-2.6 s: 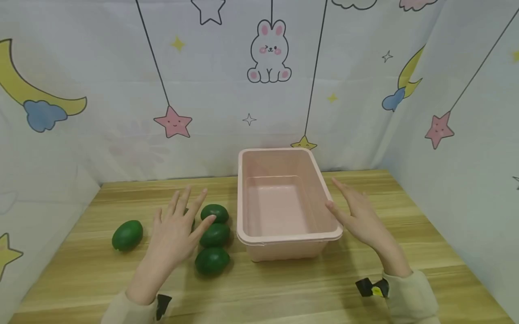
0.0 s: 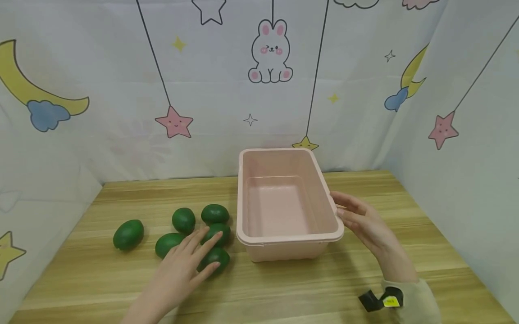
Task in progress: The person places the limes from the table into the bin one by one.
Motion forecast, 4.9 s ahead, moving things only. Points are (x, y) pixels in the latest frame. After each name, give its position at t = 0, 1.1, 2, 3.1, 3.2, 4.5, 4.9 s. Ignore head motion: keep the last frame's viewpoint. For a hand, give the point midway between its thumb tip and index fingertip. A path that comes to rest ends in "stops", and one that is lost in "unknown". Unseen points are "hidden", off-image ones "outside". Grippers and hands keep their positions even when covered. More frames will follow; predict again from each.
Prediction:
left hand: (217, 245) (220, 260) (220, 262) (221, 260) stops

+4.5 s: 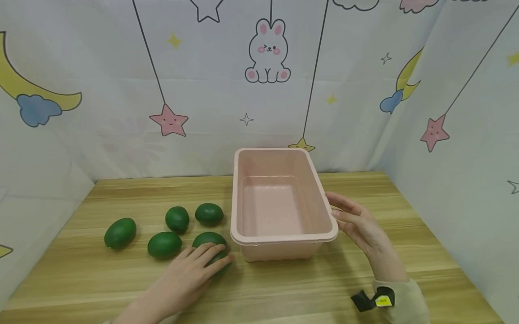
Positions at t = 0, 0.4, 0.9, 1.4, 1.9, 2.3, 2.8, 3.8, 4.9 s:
green lime: (214, 263) (214, 259) (212, 251) (211, 240) (206, 221) (208, 212) (212, 201) (233, 187) (258, 169)
left hand: (219, 263) (218, 260) (216, 254) (216, 242) (211, 223) (213, 214) (218, 202) (239, 189) (261, 173)

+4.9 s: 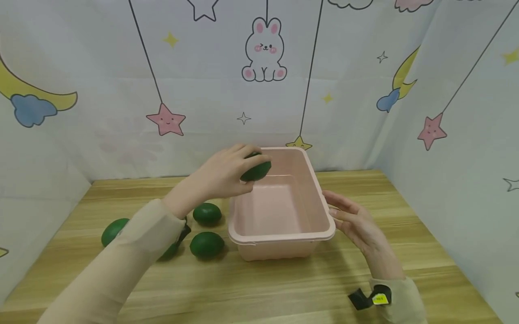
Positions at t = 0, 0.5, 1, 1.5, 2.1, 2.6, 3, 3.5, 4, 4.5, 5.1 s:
green lime: (255, 167) (271, 167) (285, 169) (290, 168) (293, 174) (297, 179) (298, 181) (268, 238) stops
left hand: (258, 172) (273, 169) (288, 173) (289, 173) (290, 179) (294, 182) (294, 184) (295, 179) (296, 177) (290, 177) (281, 177)

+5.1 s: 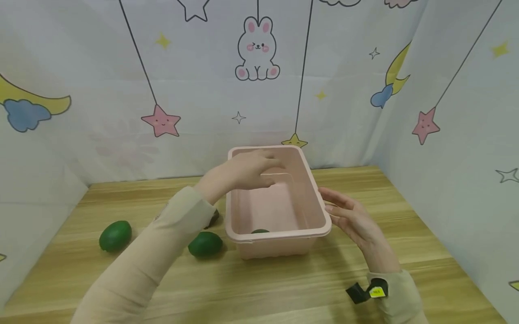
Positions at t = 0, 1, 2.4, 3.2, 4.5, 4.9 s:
left hand: (275, 175) (257, 184) (223, 207) (217, 225) (217, 239) (217, 241)

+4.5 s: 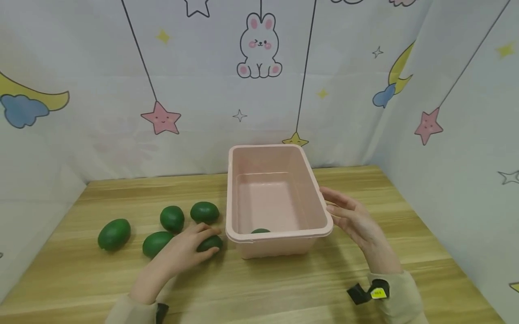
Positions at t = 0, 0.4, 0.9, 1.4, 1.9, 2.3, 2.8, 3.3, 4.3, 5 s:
green lime: (207, 245) (207, 245) (207, 246) (207, 245) (204, 239) (201, 230) (203, 217) (203, 209) (212, 180) (232, 165)
left hand: (217, 238) (217, 241) (217, 243) (217, 243) (214, 235) (211, 227) (213, 216) (213, 207) (222, 181) (240, 167)

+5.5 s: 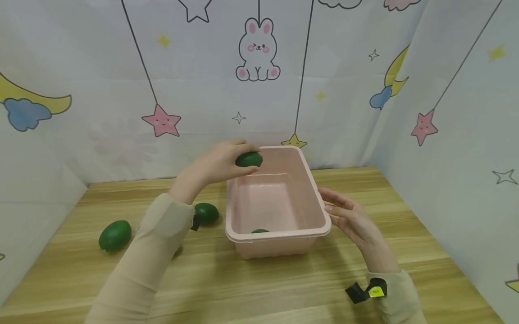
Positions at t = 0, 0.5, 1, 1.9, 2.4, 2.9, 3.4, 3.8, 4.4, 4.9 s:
green lime: (248, 160) (260, 159) (270, 157) (280, 165) (283, 173) (286, 177) (290, 179) (289, 186) (287, 191) (285, 194)
left hand: (254, 162) (266, 161) (275, 160) (284, 171) (285, 179) (287, 182) (291, 184) (292, 190) (291, 195) (289, 197)

